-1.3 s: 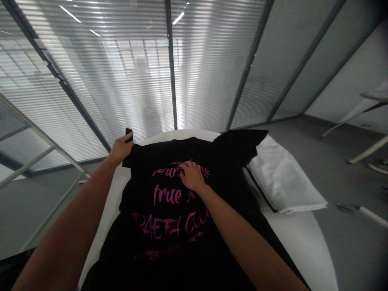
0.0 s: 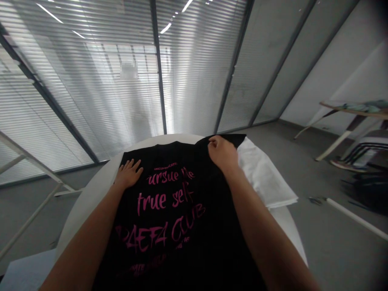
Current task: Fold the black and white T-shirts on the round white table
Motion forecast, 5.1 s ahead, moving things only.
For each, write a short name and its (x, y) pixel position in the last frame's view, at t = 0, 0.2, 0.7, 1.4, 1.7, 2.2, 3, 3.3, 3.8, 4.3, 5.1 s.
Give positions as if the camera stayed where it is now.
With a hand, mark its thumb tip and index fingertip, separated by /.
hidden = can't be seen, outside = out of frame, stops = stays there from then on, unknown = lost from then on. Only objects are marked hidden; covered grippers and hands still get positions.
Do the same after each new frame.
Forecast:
right hand: (211, 144)/(209, 142) (226, 138)/(237, 136) unknown

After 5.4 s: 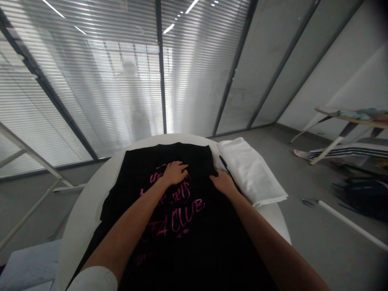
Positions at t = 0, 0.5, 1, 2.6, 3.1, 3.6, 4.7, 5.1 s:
black T-shirt with pink lettering: (173, 217) (171, 210) (172, 210) (149, 217) (155, 216) (170, 196) (179, 182) (178, 183)
left hand: (187, 170)/(189, 164) (209, 156)/(202, 154) (208, 151)/(207, 153) (133, 163)/(137, 157) (147, 155)/(148, 150) (156, 145)/(152, 138) (165, 177)/(166, 167) (174, 206)/(177, 188)
right hand: (211, 174)/(212, 174) (203, 177)/(199, 168) (206, 181)/(203, 173) (174, 187)/(169, 176) unknown

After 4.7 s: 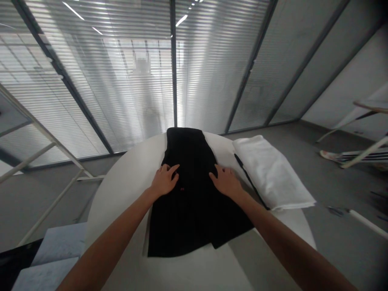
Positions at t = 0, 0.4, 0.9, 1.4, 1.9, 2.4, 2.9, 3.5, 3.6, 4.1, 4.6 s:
black T-shirt with pink lettering: (191, 179) (191, 180) (191, 183) (191, 190) (192, 188) (191, 191) (190, 193) (193, 195) (192, 195) (193, 191) (193, 195)
left hand: (177, 173)/(178, 164) (187, 203)/(191, 185) (197, 242)/(203, 209) (202, 228)/(199, 216) (171, 200)/(171, 193) (169, 253)/(172, 250) (142, 243)/(143, 230) (153, 261)/(149, 267) (150, 261)/(150, 266) (171, 194)/(169, 186) (165, 197)/(162, 188)
right hand: (211, 172)/(216, 164) (215, 195)/(217, 178) (213, 217)/(210, 216) (207, 221)/(200, 197) (213, 223)/(210, 190) (246, 244)/(220, 224) (236, 251)/(217, 226) (267, 274)/(240, 259) (266, 278)/(239, 262) (229, 234)/(225, 219) (240, 239)/(237, 232)

